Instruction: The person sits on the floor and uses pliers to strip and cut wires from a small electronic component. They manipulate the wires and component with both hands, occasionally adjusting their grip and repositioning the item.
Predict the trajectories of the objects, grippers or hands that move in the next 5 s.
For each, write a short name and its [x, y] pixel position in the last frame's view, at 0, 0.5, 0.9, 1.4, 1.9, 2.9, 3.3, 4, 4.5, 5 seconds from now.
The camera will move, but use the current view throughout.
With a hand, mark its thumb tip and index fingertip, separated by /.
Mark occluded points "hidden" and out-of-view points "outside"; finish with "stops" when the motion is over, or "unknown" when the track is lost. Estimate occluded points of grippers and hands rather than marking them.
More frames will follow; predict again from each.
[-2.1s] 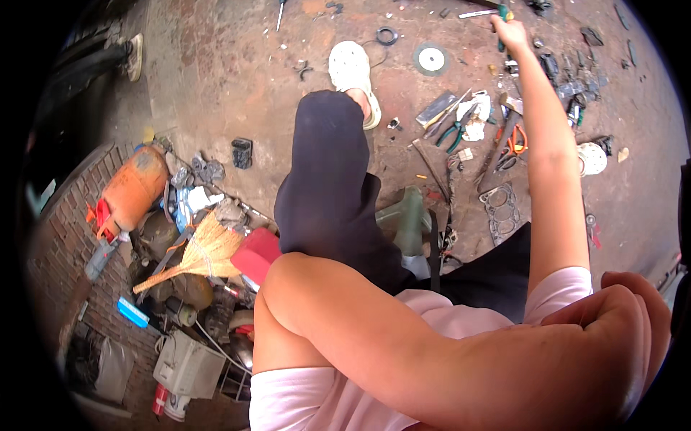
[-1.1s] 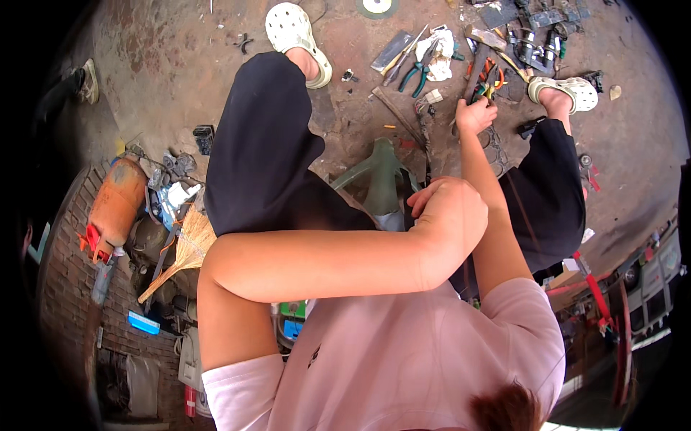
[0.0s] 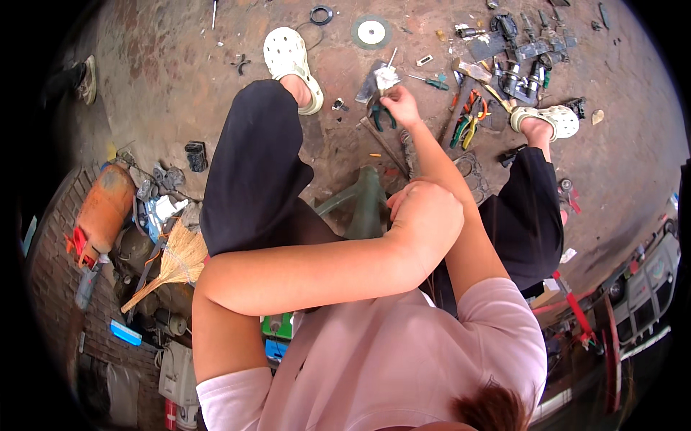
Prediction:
stained white rag: [385, 79] [380, 129] stops
small black electronic component: hidden hidden hidden hidden hidden hidden hidden [416, 140] [424, 114] [537, 161]
teal-handled scissors: [377, 112] [349, 124] [349, 124] [349, 124] [349, 124] [349, 124] [349, 124] hidden hidden hidden
wire harness with white connector: [409, 153] [409, 153] [409, 153] [409, 153] [409, 153] [409, 153] [408, 162] [408, 154] [450, 239] [450, 239]
left hand: [407, 220]/[409, 207] [407, 222]/[408, 208] [403, 228]/[406, 210] [407, 223]/[408, 217] [425, 166]/[422, 146] [367, 107]/[360, 80] [352, 113]/[353, 83] [399, 139]/[395, 116] [397, 128]/[394, 101] [519, 189]/[517, 173]
right hand: [380, 99]/[387, 95] [406, 122]/[415, 117] [398, 98]/[407, 91] [382, 142]/[388, 136] [630, 321]/[632, 323] [423, 146]/[424, 144] [402, 177]/[412, 175] [410, 148]/[422, 148] [416, 120]/[421, 123] [537, 156]/[550, 167]

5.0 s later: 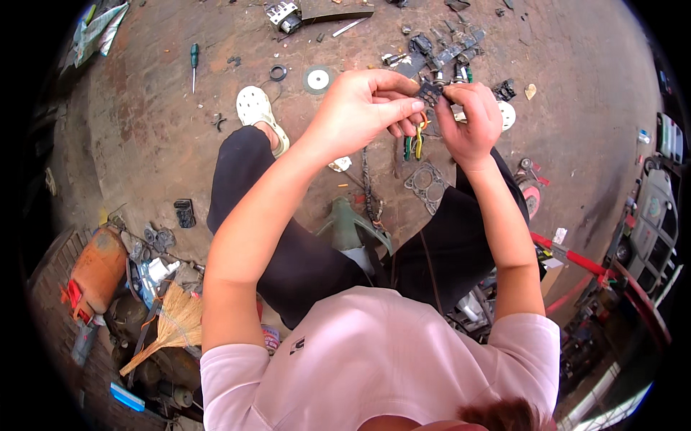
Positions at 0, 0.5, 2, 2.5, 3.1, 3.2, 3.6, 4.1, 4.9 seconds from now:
small black electronic component: [431, 91] [431, 78] [430, 93] [439, 89] [446, 88] [442, 85] [425, 83] [356, 49] [325, 46]
heavy rusty hammer: [401, 124] [401, 124] [401, 124] [401, 124] [401, 124] [401, 124] [401, 124] [401, 124] [402, 107]
left hand: [420, 105]/[420, 103] [418, 85]/[422, 90] [416, 87]/[423, 112] [433, 91]/[424, 121] [435, 99]/[428, 121] [429, 99]/[420, 106] [410, 97]/[404, 85] [343, 58]/[337, 51] [324, 51]/[326, 52]
right hand: [437, 95]/[444, 92] [432, 95]/[439, 84] [441, 91]/[437, 110] [447, 88]/[441, 106] [454, 87]/[444, 95] [449, 88]/[439, 91] [430, 92]/[431, 78] [403, 140]/[412, 139] [409, 113]/[395, 114]

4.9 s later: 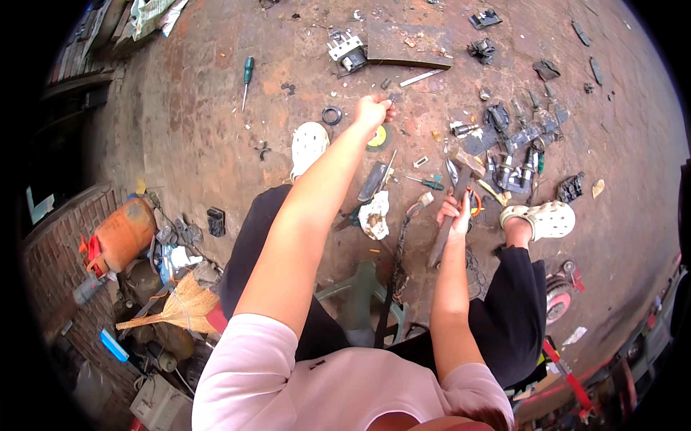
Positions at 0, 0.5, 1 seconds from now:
small black electronic component: [388, 100] [399, 48] [399, 48]
heavy rusty hammer: [456, 199] [418, 149] [403, 65]
left hand: [388, 101]/[391, 101] [396, 57]/[382, 52] [351, 156]/[347, 160]
right hand: [466, 192]/[450, 190] [463, 185]/[448, 194] [444, 96]/[435, 107]

